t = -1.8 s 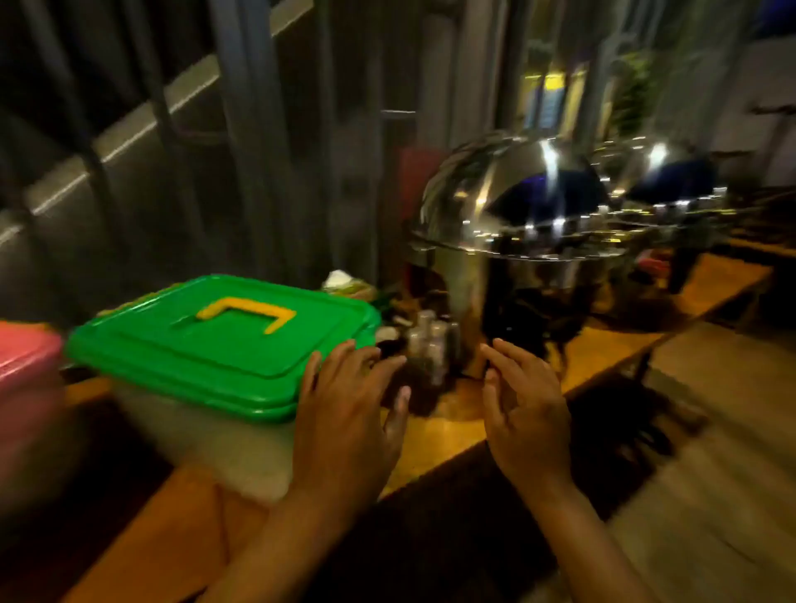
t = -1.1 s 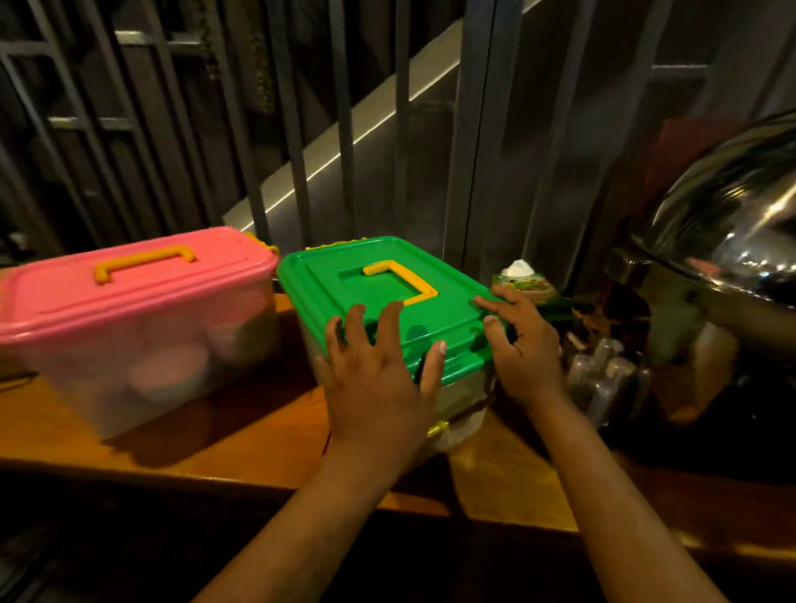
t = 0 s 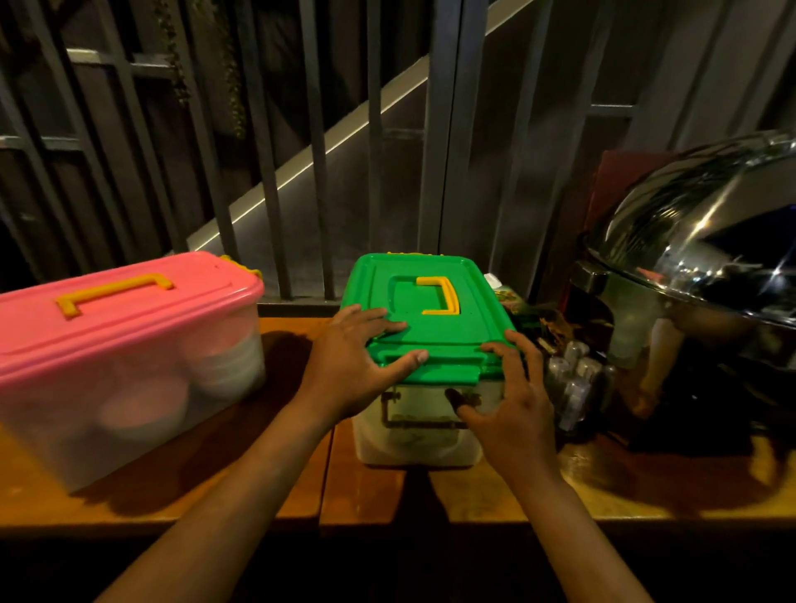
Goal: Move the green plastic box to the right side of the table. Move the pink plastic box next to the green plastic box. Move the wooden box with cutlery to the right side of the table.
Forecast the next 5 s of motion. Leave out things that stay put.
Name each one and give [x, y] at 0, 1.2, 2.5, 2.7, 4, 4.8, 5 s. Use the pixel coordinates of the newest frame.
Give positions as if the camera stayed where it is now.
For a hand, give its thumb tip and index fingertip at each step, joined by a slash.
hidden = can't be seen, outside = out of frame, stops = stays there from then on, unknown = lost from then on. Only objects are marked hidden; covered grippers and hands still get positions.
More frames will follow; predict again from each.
green-lidded plastic box: [420, 354] [442, 354] stops
pink-lidded plastic box: [124, 354] [124, 354] [118, 356] [134, 368] [209, 355] outside outside
left hand: [420, 355]/[400, 328] [139, 394]/[143, 355] [8, 339]/[21, 314] [46, 352]/[52, 322] [125, 367]/[126, 335] outside outside
right hand: [454, 404]/[484, 350] [266, 386]/[296, 336] [38, 396]/[70, 363] [99, 384]/[127, 367] [191, 376]/[240, 344] outside outside

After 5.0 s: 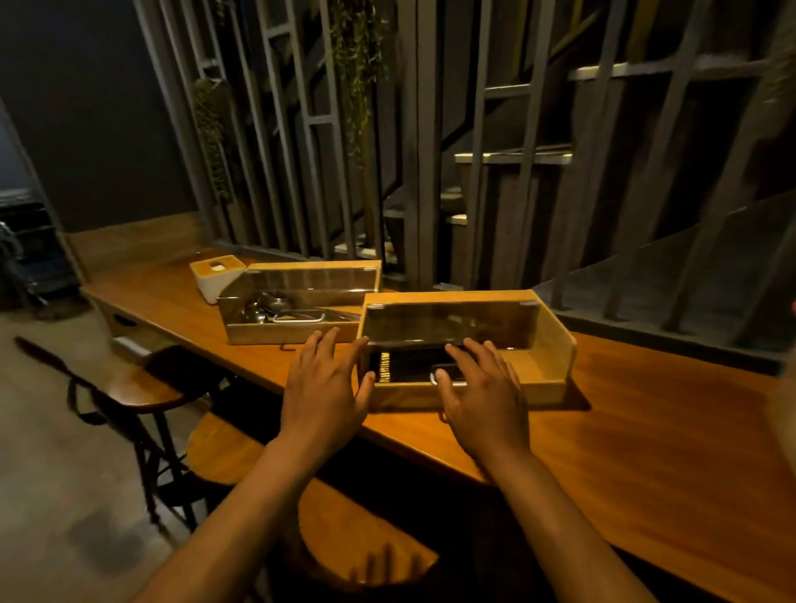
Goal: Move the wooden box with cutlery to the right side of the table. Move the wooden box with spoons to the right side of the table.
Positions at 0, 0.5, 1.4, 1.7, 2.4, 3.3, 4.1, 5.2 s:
wooden box of black chopsticks: [463, 348] [463, 348] [491, 364] [568, 388] [675, 416] [673, 413] [701, 429] [701, 429]
wooden box of metal spoons: [298, 302] [298, 302] [298, 302] [298, 302] [298, 302] [298, 302] [298, 302] [323, 312]
left hand: [373, 371]/[363, 333] [337, 345]/[335, 316] [450, 352]/[437, 325] [536, 375]/[513, 344] [669, 407]/[624, 371] [620, 433]/[614, 403] [144, 367]/[150, 334] [225, 273]/[227, 265]
right hand: [441, 368]/[449, 340] [350, 345]/[374, 317] [479, 395]/[518, 366] [582, 430]/[623, 397] [768, 483]/[794, 435] [736, 473]/[764, 433] [230, 365]/[247, 341] [226, 316]/[235, 292]

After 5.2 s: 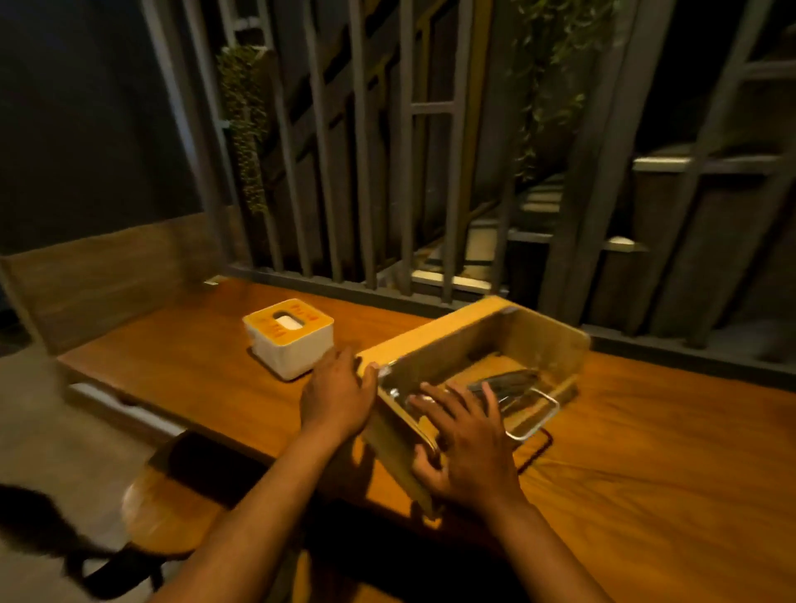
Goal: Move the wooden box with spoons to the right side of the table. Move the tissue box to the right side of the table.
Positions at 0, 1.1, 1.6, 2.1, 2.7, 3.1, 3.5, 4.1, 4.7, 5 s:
wooden box of metal spoons: [466, 385] [578, 419] [759, 472] outside outside outside stops
white tissue box with orange top: [290, 337] [290, 337] [290, 337] [290, 337] [290, 337] [290, 337] [290, 337] [290, 337] [306, 343] [346, 372]
left hand: [372, 361]/[361, 342] [557, 427]/[510, 386] outside/[710, 438] outside outside [738, 531]/[695, 463] [321, 507]/[309, 450] [263, 373]/[256, 340] [306, 354]/[303, 333] [335, 390]/[335, 366]
right hand: [414, 451]/[410, 399] [635, 506]/[656, 451] outside outside outside outside [424, 488]/[432, 444] [315, 391]/[323, 368] [335, 359]/[344, 327] [347, 403]/[357, 359]

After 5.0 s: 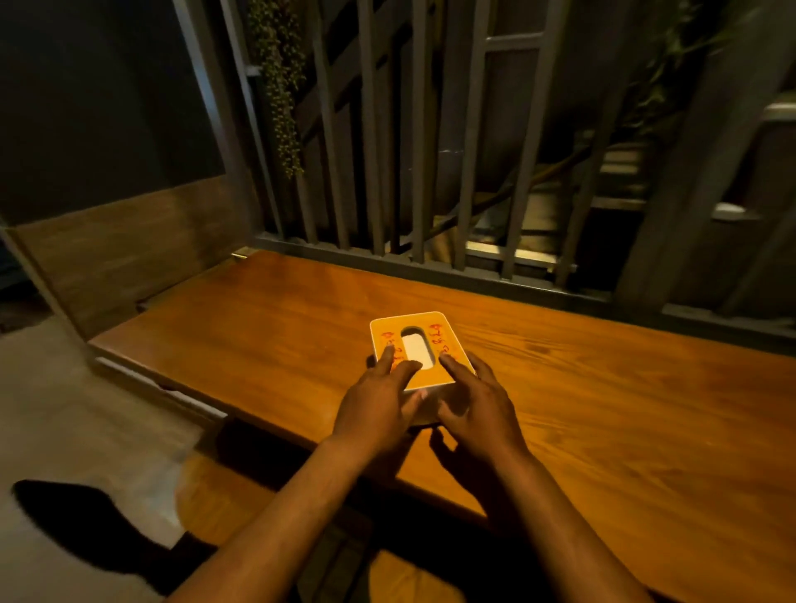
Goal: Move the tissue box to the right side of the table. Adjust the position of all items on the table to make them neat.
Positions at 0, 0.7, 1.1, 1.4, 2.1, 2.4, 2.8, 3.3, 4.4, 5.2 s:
white tissue box with orange top: [419, 361] [788, 510] outside outside [795, 351] outside stops
left hand: [425, 387]/[419, 357] outside outside outside outside outside outside outside outside outside
right hand: [436, 400]/[444, 349] outside outside outside outside outside outside outside outside outside

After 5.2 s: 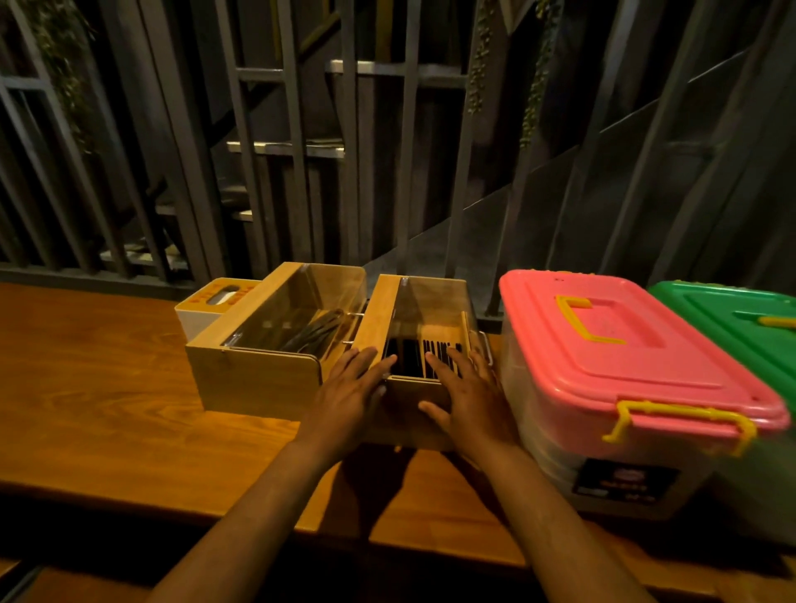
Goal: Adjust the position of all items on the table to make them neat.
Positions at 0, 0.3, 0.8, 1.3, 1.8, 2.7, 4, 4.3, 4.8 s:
green-lidded plastic box: [752, 354] [752, 354] [752, 354] [752, 354] [752, 354] [752, 354] [737, 402] [722, 394] [688, 360]
pink-lidded plastic box: [622, 385] [622, 385] [622, 385] [622, 385] [578, 373] [564, 330] [625, 338] stops
left hand: [385, 384]/[391, 354] [380, 374]/[390, 344] [388, 381]/[390, 347] [602, 400]/[576, 350] [672, 416]/[640, 376] [602, 334]/[585, 311] outside outside outside/[793, 350]
right hand: [423, 399]/[431, 348] [420, 388]/[428, 340] [426, 386]/[432, 343] [670, 396]/[660, 359] [690, 440]/[677, 360] [623, 355]/[618, 301] outside outside outside

